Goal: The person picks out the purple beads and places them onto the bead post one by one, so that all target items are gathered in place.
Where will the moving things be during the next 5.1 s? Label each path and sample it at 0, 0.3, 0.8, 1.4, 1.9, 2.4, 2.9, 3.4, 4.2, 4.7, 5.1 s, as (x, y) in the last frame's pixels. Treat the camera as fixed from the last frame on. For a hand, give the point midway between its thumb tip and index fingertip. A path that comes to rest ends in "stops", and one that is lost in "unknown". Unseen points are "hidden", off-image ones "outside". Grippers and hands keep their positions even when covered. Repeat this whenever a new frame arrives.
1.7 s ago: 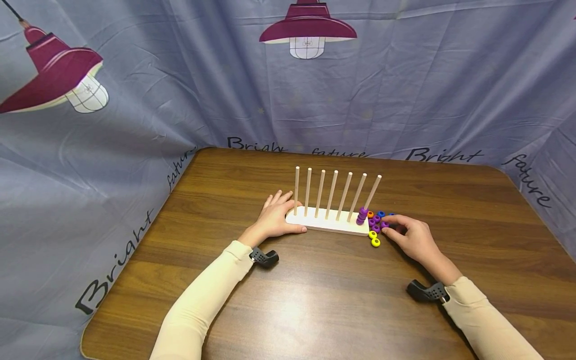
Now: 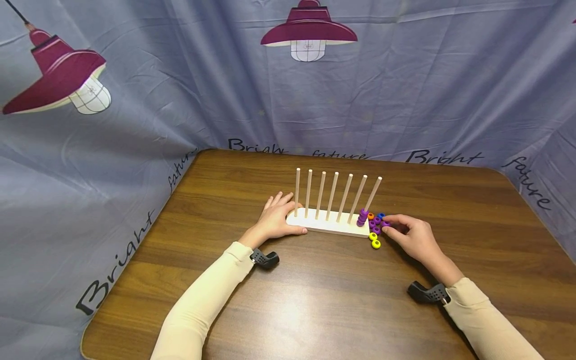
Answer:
purple bead: (385, 224) (385, 224) (386, 219) (390, 204) (390, 191) (390, 180) (386, 172) (382, 173) (380, 178) (366, 209) (366, 209)
right hand: (390, 226) (390, 225) (390, 220) (395, 206) (395, 193) (393, 182) (389, 174) (386, 175) (385, 180) stops

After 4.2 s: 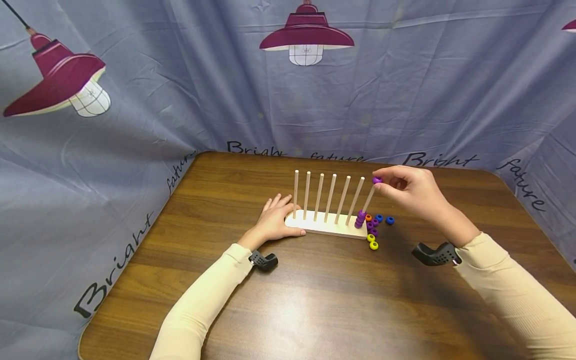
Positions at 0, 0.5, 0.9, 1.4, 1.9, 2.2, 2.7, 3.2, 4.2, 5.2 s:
purple bead: (377, 180) (363, 211) stops
right hand: (382, 182) (384, 183) (385, 183) (385, 186) (388, 188) (391, 191) (397, 205) (394, 215) (385, 228) (382, 232)

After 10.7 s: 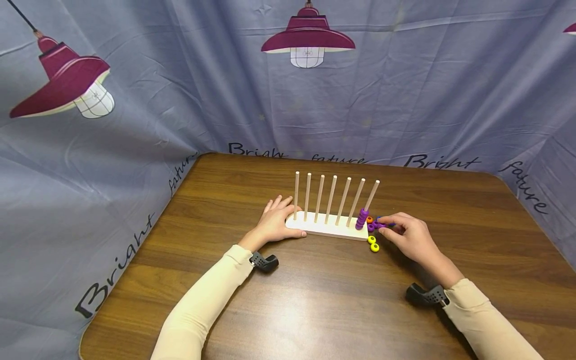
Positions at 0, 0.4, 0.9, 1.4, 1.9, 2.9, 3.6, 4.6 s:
purple bead: (382, 226) (383, 217) (385, 206) (387, 188) (386, 177) (378, 181) (376, 184) (365, 208)
right hand: (386, 227) (389, 218) (391, 208) (391, 190) (388, 179) (381, 183) stops

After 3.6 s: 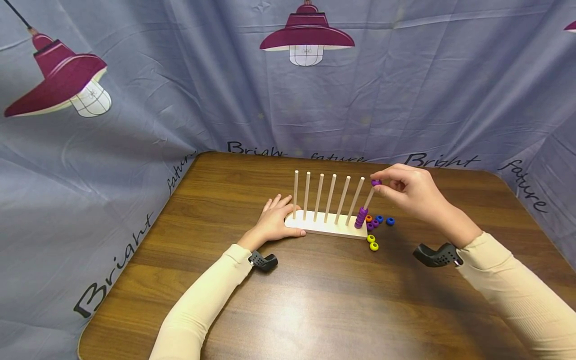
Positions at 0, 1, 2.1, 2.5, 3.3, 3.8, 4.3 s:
purple bead: (375, 183) (365, 207) stops
right hand: (380, 184) (381, 185) (384, 197) (381, 211) (380, 226) stops

